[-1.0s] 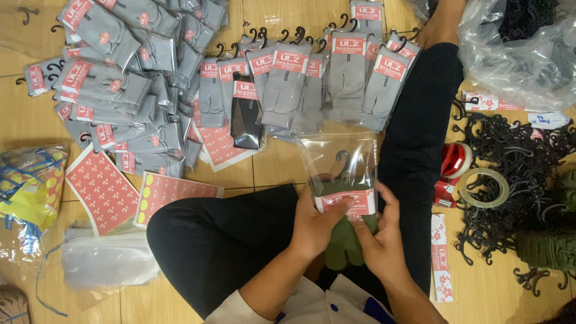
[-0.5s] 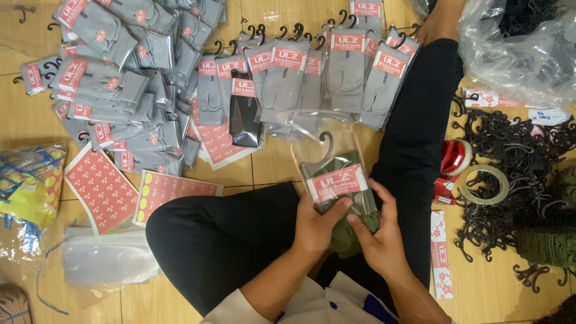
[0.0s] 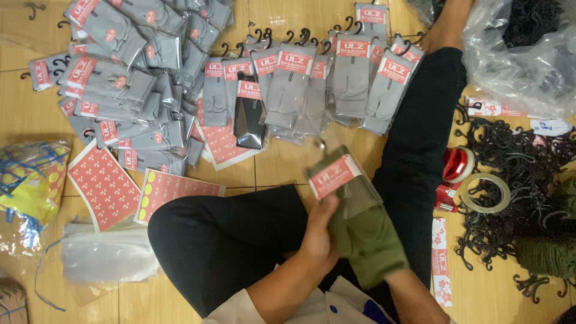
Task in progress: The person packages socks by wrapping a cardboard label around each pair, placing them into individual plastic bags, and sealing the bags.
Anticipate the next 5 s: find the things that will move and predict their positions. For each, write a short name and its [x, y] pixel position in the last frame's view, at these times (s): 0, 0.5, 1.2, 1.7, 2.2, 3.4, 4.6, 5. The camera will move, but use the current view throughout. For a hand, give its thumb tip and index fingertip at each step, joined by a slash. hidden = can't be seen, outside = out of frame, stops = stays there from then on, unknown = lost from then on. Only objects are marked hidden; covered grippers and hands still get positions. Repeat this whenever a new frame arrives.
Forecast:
green socks in clear plastic bag: [356, 216] [394, 243] [362, 213] [384, 237] [340, 217] [357, 224] [337, 214] [384, 227]
left hand: [335, 196]/[344, 185] [335, 184]/[351, 183] [343, 188]/[349, 177] [330, 185]/[349, 184] [325, 184]/[329, 176] [354, 206]/[357, 202] [270, 149]/[270, 140] [381, 231]/[378, 227]
right hand: [378, 234]/[368, 207] [379, 249]/[385, 248] [385, 233]/[390, 223] [409, 258]/[410, 244] [386, 255]/[385, 249] [371, 209]/[370, 208] [401, 241]/[389, 256] [454, 237]/[443, 217]

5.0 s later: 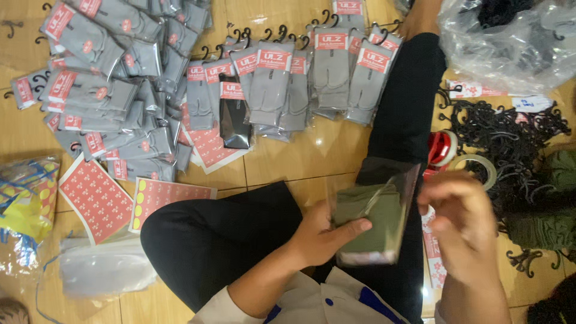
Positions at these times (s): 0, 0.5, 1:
left hand: [366, 222]/[364, 219] [345, 177]/[364, 173] [346, 173]/[358, 159]
right hand: [434, 222]/[425, 204] [396, 189]/[388, 182] [404, 178]/[389, 192]

